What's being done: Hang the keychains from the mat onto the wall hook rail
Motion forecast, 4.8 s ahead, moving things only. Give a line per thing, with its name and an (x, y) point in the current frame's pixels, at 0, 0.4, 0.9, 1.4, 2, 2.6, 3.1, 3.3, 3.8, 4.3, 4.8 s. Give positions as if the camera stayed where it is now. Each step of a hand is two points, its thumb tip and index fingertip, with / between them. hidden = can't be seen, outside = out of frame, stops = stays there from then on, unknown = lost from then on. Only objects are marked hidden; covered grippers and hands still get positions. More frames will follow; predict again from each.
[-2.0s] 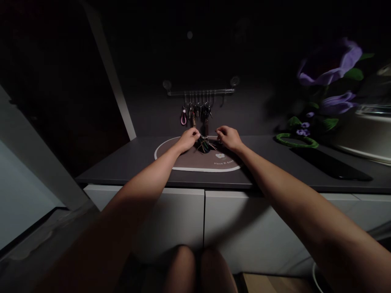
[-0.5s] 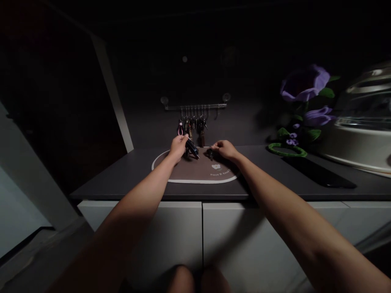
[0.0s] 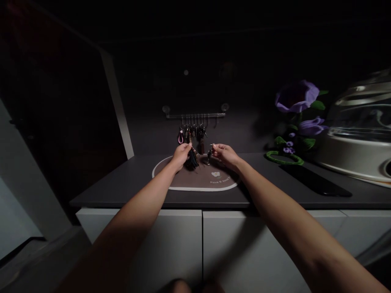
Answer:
small black keychain: (210, 154) (209, 146) (207, 129) (203, 126) (203, 130) stops
left hand: (193, 142)/(192, 149) (195, 142)/(195, 148) (195, 141)/(196, 147) (195, 141)/(196, 147) (194, 140)/(195, 146) (193, 140)/(194, 144) (192, 139)/(192, 142) (192, 140)/(193, 142) (191, 138)/(192, 142) (197, 143)/(196, 144) (199, 145)/(199, 145)
right hand: (212, 145)/(214, 150) (215, 140)/(215, 144) (212, 122)/(214, 126) (208, 118)/(209, 121) (208, 122)/(207, 125) (207, 135)/(209, 133) (196, 147)/(197, 146) (194, 148)/(194, 146) (195, 147)/(195, 148) (201, 140)/(201, 144) (200, 141)/(201, 146)

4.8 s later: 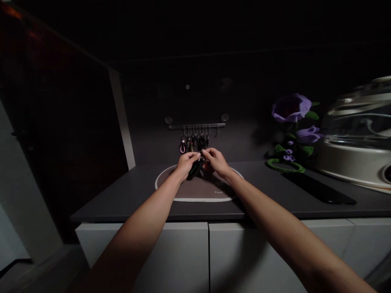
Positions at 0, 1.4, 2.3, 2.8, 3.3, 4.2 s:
dark green strap keychain: (197, 167) (213, 143) stops
left hand: (202, 154)/(201, 155) (199, 154)/(200, 158) (199, 155)/(199, 159) (201, 157)/(201, 160) (206, 163)/(205, 163) (208, 170)/(208, 168)
right hand: (203, 151)/(204, 155) (215, 129)/(215, 134) (214, 133)/(214, 136) unknown

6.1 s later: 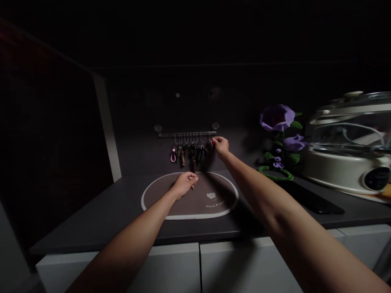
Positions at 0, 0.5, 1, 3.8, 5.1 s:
pink loop keychain: (173, 155) (173, 155) (173, 155) (185, 136) hidden
brown strap keychain: (183, 160) (183, 160) hidden (186, 146) hidden
red tag keychain: (213, 144) (212, 148) (209, 148) (201, 129) hidden
dark green strap keychain: (202, 153) (202, 153) (202, 153) (195, 136) (206, 190)
small black keychain: (197, 152) (197, 152) (197, 152) (193, 138) hidden
bunch of dark keys: (188, 151) (188, 151) (188, 151) (188, 138) (175, 190)
left hand: (199, 178)/(197, 179) (199, 178)/(197, 176) (197, 179)/(184, 152) (180, 127)/(180, 127) (175, 161)/(166, 176)
right hand: (212, 137)/(212, 138) (212, 145)/(212, 145) (206, 171)/(217, 148) (201, 129)/(198, 130) (187, 163)/(193, 188)

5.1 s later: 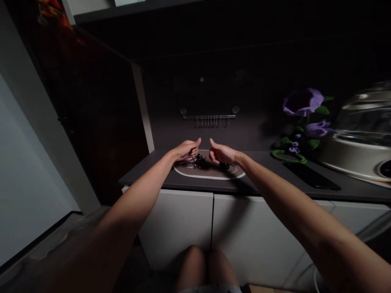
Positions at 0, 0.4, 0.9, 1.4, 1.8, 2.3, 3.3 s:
left hand: (201, 139)/(194, 149) (183, 148)/(183, 163) (189, 147)/(188, 160) (195, 151)/(197, 151) (195, 156)/(197, 158) (193, 155)/(195, 156) (192, 147)/(193, 147)
right hand: (209, 141)/(213, 159) (222, 147)/(223, 164) (218, 146)/(216, 163) (204, 148)/(203, 145) (203, 152)/(201, 150) (201, 153)/(199, 152) (195, 150)/(195, 152)

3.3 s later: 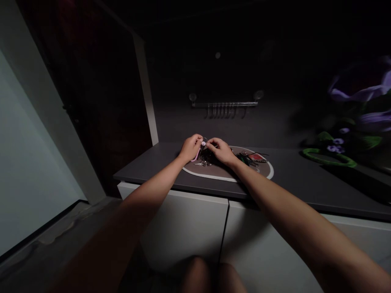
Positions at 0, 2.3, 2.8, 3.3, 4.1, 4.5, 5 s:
pink loop keychain: (199, 151) hidden hidden (206, 126) stops
left hand: (202, 139)/(203, 140) (196, 138)/(198, 141) (196, 138)/(198, 142) (198, 140)/(200, 143) (205, 150)/(207, 146) (205, 152)/(209, 148) (202, 148)/(206, 146)

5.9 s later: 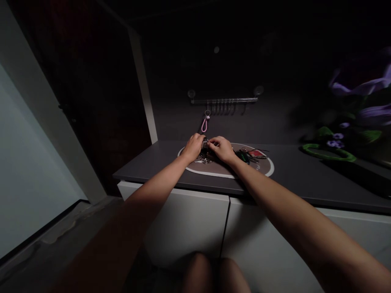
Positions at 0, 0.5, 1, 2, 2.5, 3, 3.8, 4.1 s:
brown strap keychain: hidden (209, 145) (207, 147) (207, 144) (211, 132) (209, 122) stops
right hand: (209, 143)/(207, 144) (212, 136)/(211, 138) (209, 138)/(208, 138) (209, 137)/(211, 138) (216, 118)/(218, 121) (214, 110)/(213, 111) (214, 114)/(214, 114) (214, 116)/(214, 116)

